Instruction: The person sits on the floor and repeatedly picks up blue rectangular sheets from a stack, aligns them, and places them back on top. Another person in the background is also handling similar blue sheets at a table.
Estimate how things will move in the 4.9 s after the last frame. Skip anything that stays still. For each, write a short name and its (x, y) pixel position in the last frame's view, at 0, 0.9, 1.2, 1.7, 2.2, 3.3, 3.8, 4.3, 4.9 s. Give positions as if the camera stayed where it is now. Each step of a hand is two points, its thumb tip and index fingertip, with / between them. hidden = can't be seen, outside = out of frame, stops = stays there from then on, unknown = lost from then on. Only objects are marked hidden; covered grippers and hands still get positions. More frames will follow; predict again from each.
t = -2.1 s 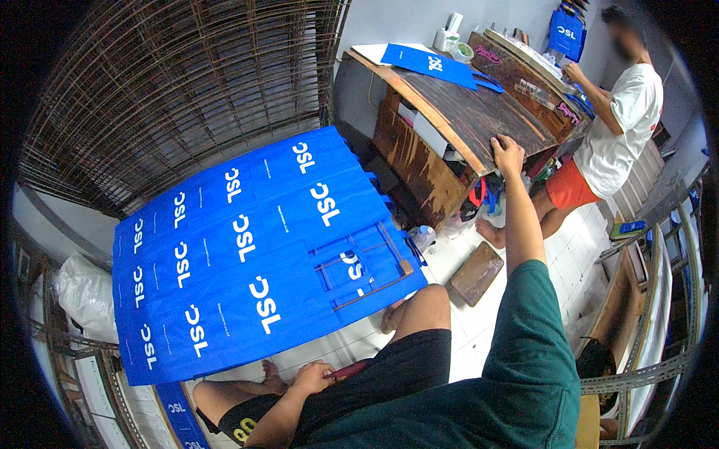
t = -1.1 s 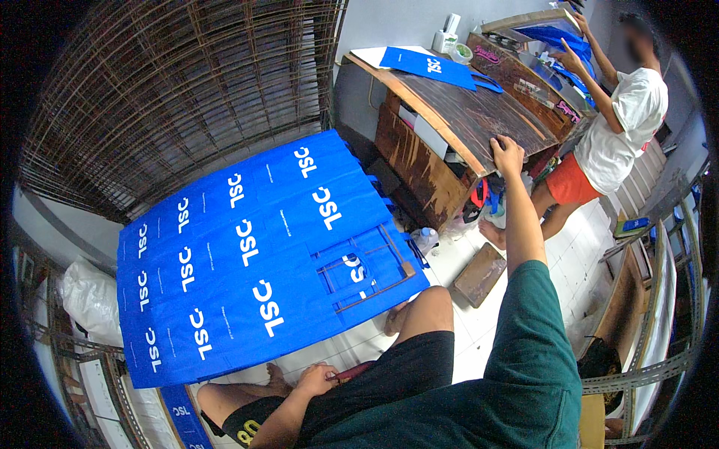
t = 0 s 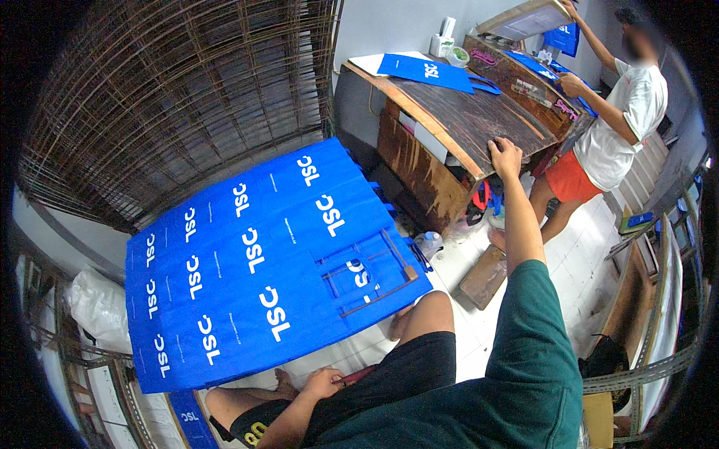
blue tote bag with white DSL logo: (541, 71) (487, 125) (482, 124) (455, 233) (377, 277) (348, 284) (351, 282) (345, 289) (345, 289)
left hand: (342, 385)/(343, 378) (342, 388)/(339, 380) (354, 383)/(349, 376) (344, 266)/(404, 260) (314, 336)/(311, 301) (322, 324)/(313, 316) (321, 322)/(313, 316) (328, 347)/(314, 333) (358, 380)/(347, 383)

